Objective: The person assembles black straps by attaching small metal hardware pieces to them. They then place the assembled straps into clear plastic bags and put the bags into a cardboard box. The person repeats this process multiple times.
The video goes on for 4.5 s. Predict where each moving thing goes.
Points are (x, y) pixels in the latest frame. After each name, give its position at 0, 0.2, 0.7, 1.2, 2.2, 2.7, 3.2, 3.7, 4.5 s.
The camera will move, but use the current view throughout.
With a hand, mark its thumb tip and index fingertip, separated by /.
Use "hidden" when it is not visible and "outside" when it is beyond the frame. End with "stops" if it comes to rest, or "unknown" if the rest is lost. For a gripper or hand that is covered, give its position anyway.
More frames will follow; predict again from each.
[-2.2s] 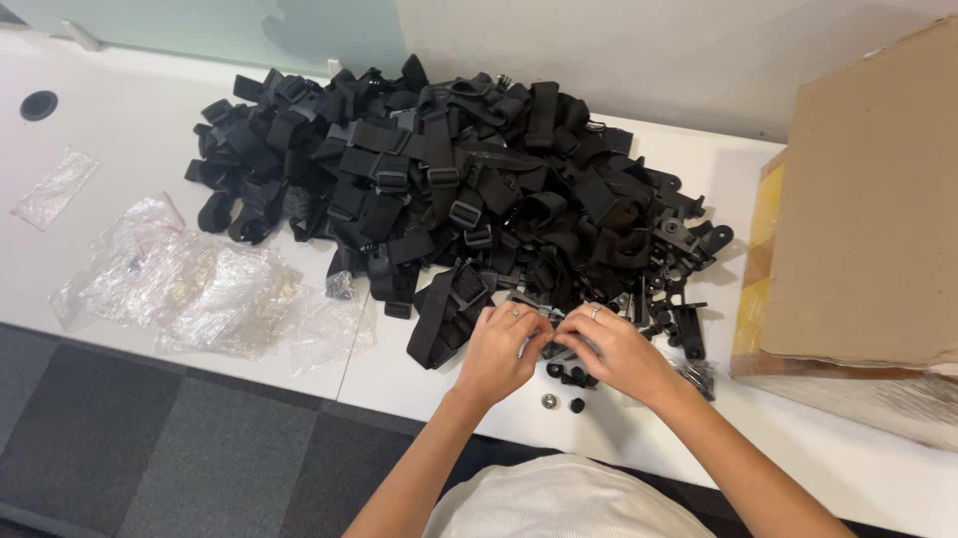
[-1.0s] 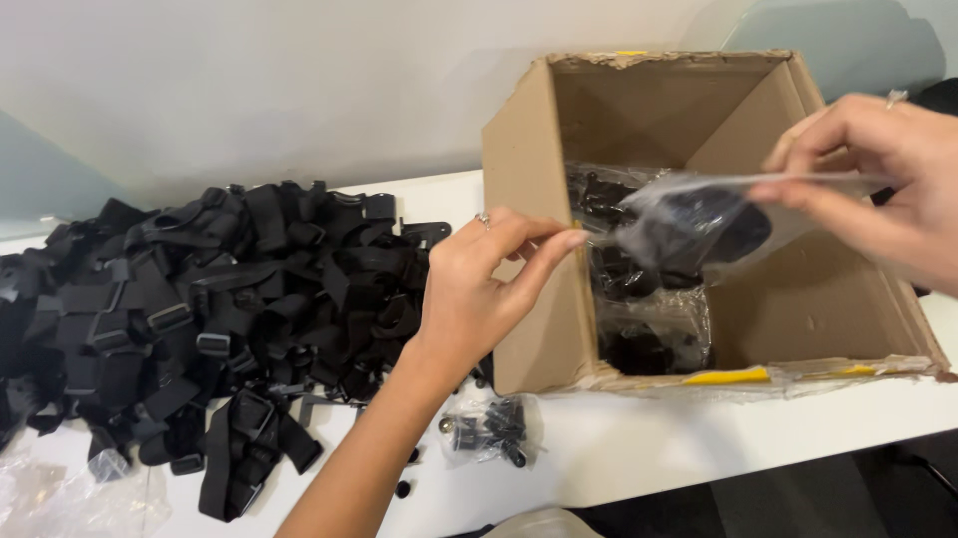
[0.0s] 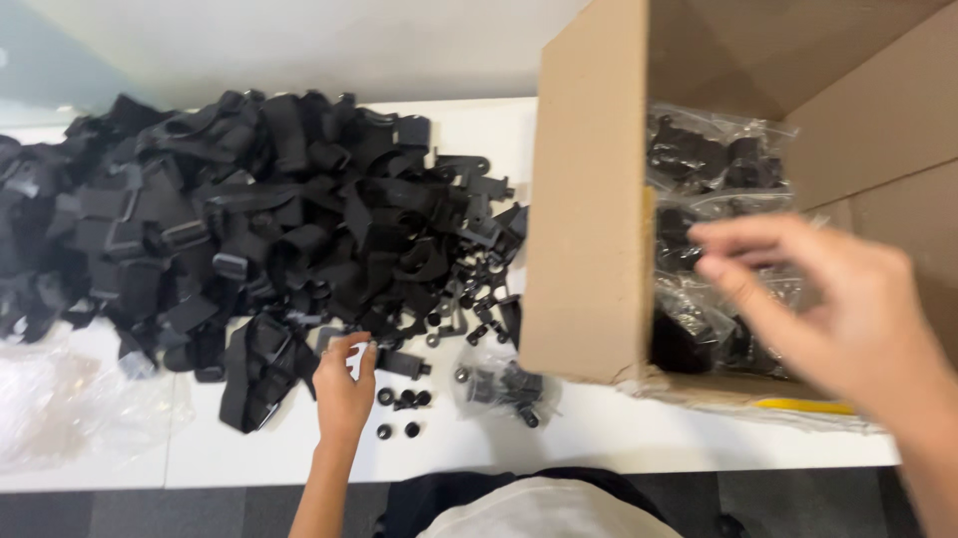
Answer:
clear zip bag: (138, 403) (138, 403) (138, 403) (174, 396) (124, 426) (179, 377) (164, 371) (136, 365) (156, 397)
left hand: (372, 346)/(365, 338) (364, 372)/(358, 362) (197, 424)/(165, 412) (203, 413)/(207, 403) (173, 463)/(171, 453) (243, 396)/(225, 387) (205, 401)/(208, 396) (163, 413)/(163, 405) (158, 414)/(170, 388)
right hand: (713, 269)/(707, 232) (512, 386)/(507, 365) (307, 423)/(303, 385) (224, 428)/(237, 401) (172, 417)/(180, 397) (234, 417)/(248, 397) (211, 404)/(228, 385) (180, 389)/(192, 374) (184, 405)/(194, 385)

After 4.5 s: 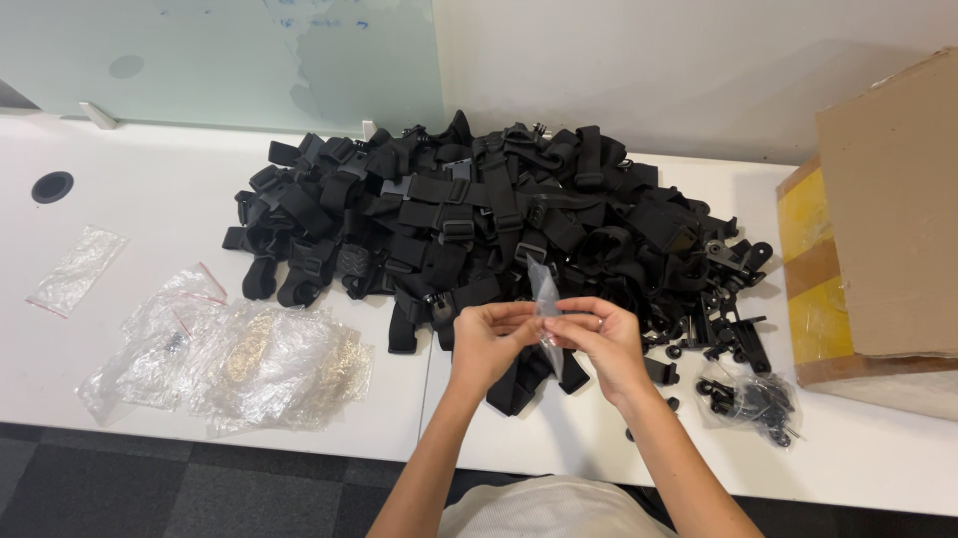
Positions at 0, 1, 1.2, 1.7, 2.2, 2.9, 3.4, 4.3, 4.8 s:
clear zip bag: (545, 306) (519, 326) (551, 337) (545, 320) stops
black strap with buckle and mount: hidden hidden hidden (349, 183) (360, 159) (536, 283) (581, 315) (611, 315) (649, 308)
black thumb screw with metal shaft: hidden hidden hidden hidden hidden hidden hidden (703, 310) (702, 287)
left hand: (541, 323)/(534, 307) (545, 356)/(565, 327) (541, 327)/(540, 314) (361, 192)/(336, 177) (356, 153)/(336, 164) (552, 292)/(552, 301) (578, 316)/(583, 327) (620, 316)/(620, 325) (655, 307)/(655, 315)
right hand: (555, 321)/(557, 307) (560, 341)/(562, 329) (587, 342)/(584, 336) (551, 234)/(545, 231) (475, 213)/(469, 212) (550, 284)/(549, 258) (689, 361)/(681, 347) (697, 318)/(695, 298) (713, 297)/(723, 282)

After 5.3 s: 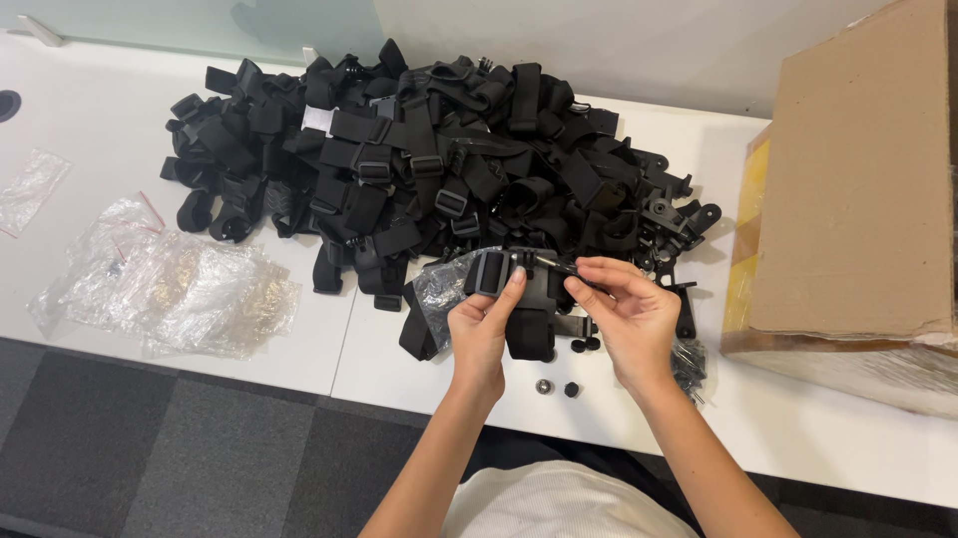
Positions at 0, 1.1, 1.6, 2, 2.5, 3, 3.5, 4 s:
black strap with buckle and mount: (516, 284) (525, 273) (530, 269) stops
black thumb screw with metal shaft: (558, 266) (566, 262) (574, 263) stops
left hand: (518, 277)/(524, 302) (530, 275)/(535, 283) (538, 273)/(542, 284) (535, 272)/(539, 282) (534, 262)/(540, 270) stops
right hand: (574, 287)/(580, 270) (595, 271)/(592, 257) (611, 266)/(592, 299) (592, 273)/(598, 258) (590, 264)/(587, 263) (598, 262)/(594, 267) (594, 260)/(586, 270) (588, 260)/(585, 278)

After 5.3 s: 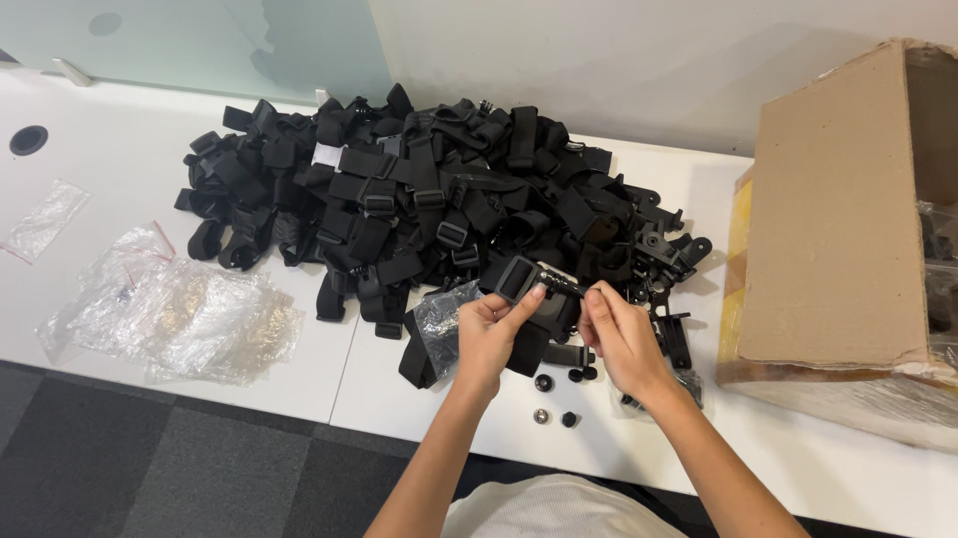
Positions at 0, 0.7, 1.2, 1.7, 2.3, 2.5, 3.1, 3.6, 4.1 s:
black strap with buckle and mount: (536, 293) (557, 292) (586, 304) (566, 308) (561, 312) (555, 316) (557, 324) (561, 319) (584, 335)
left hand: (539, 291)/(542, 303) (563, 321)/(567, 293) (550, 318)/(531, 283) (526, 295)/(510, 280) (539, 303)/(537, 283) (539, 298)/(522, 276) (526, 285)/(526, 282) (552, 327)/(552, 313) (506, 336)/(498, 331)
right hand: (596, 289)/(586, 325) (597, 310)/(558, 294) (644, 282)/(574, 283) (623, 282)/(550, 295) (610, 288)/(551, 296) (602, 292)/(556, 287) (564, 311)/(571, 294) (608, 279)/(546, 311) (592, 307)/(579, 310)

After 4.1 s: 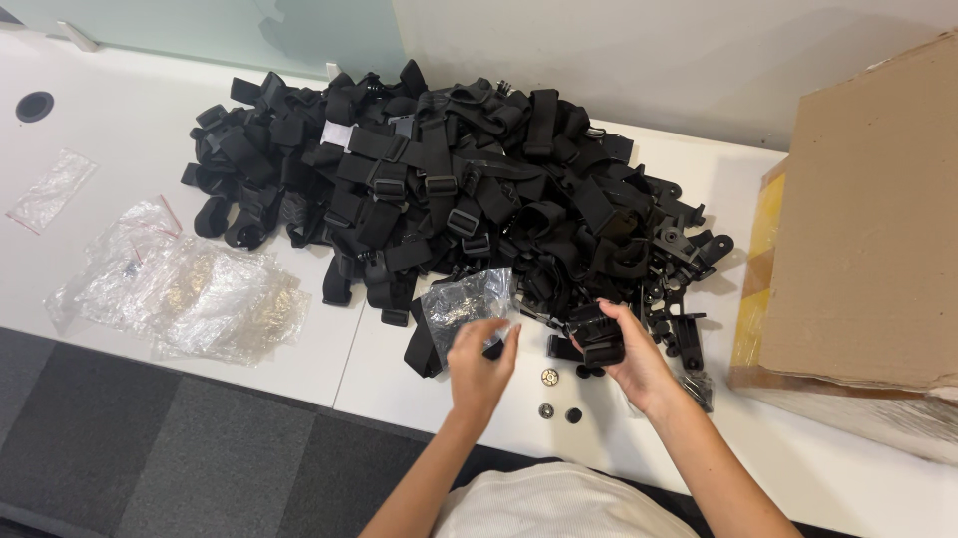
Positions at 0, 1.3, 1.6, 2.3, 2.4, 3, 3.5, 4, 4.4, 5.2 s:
clear zip bag: (467, 306) (501, 321) (506, 356) (479, 318) (482, 316) (528, 328) (540, 350) (521, 341) (502, 339) (514, 347)
black strap with buckle and mount: (596, 332) (550, 288) (551, 298) (547, 323) (541, 326) (540, 332) (542, 350) (510, 345) (498, 335) (517, 346)
black thumb screw with metal shaft: hidden (553, 322) (547, 333) (541, 362) (531, 360) (529, 360) hidden hidden hidden hidden
left hand: (515, 329)/(507, 324) (500, 328)/(515, 297) (513, 326)/(514, 287) (519, 333)/(536, 286) (511, 332)/(531, 283) (514, 353)/(532, 303) (526, 339)/(524, 314) (486, 332)/(481, 319) (475, 323)/(468, 320) (484, 341)/(479, 341)
right hand: (607, 304)/(592, 305) (569, 290)/(561, 271) (558, 307)/(567, 279) (542, 334)/(546, 314) (550, 334)/(548, 309) (552, 332)/(567, 323) (557, 339)/(576, 331) (585, 366)/(572, 367) (530, 366)/(528, 332) (562, 346)/(557, 340)

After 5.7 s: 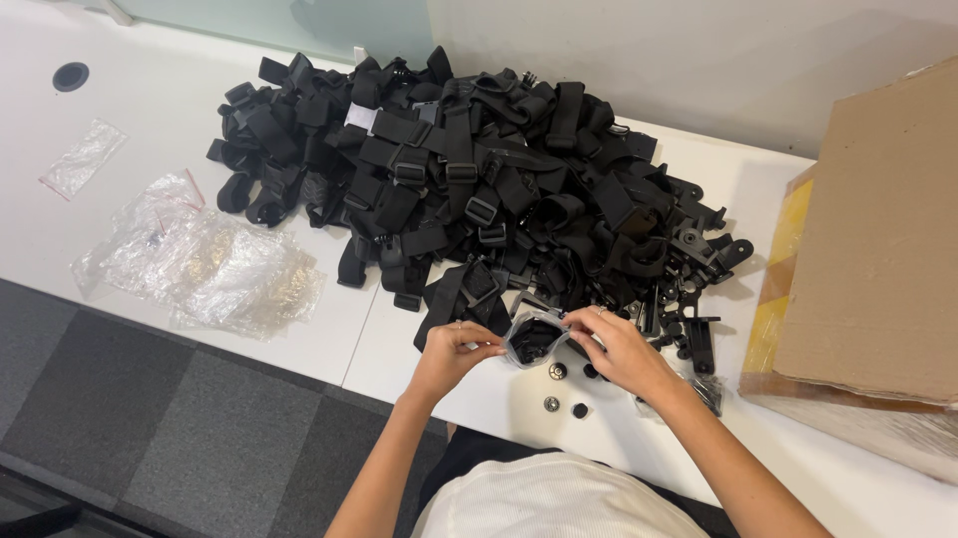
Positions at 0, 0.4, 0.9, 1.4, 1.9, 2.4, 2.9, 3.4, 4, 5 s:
clear zip bag: (533, 339) (531, 338) (529, 336) (527, 338) (526, 341) (525, 339) (541, 336) (593, 339) (866, 341) outside
black strap with buckle and mount: (533, 342) (528, 343) (529, 339) (527, 341) (526, 344) (526, 344) (541, 339) (593, 344) (860, 347) outside
left hand: (503, 351)/(503, 343) (491, 335)/(485, 333) (496, 333)/(492, 328) (496, 330)/(490, 330) (508, 334)/(501, 332) (525, 343)/(512, 330) (544, 333)/(535, 329) (582, 318)/(575, 312) (884, 319)/(869, 294) (957, 308)/outside
right hand: (573, 335)/(568, 322) (581, 330)/(571, 310) (562, 324)/(567, 321) (554, 322)/(558, 316) (546, 328)/(551, 324) (543, 334)/(547, 330) (554, 329)/(555, 325) (603, 325)/(601, 314) (916, 314)/(951, 299) outside

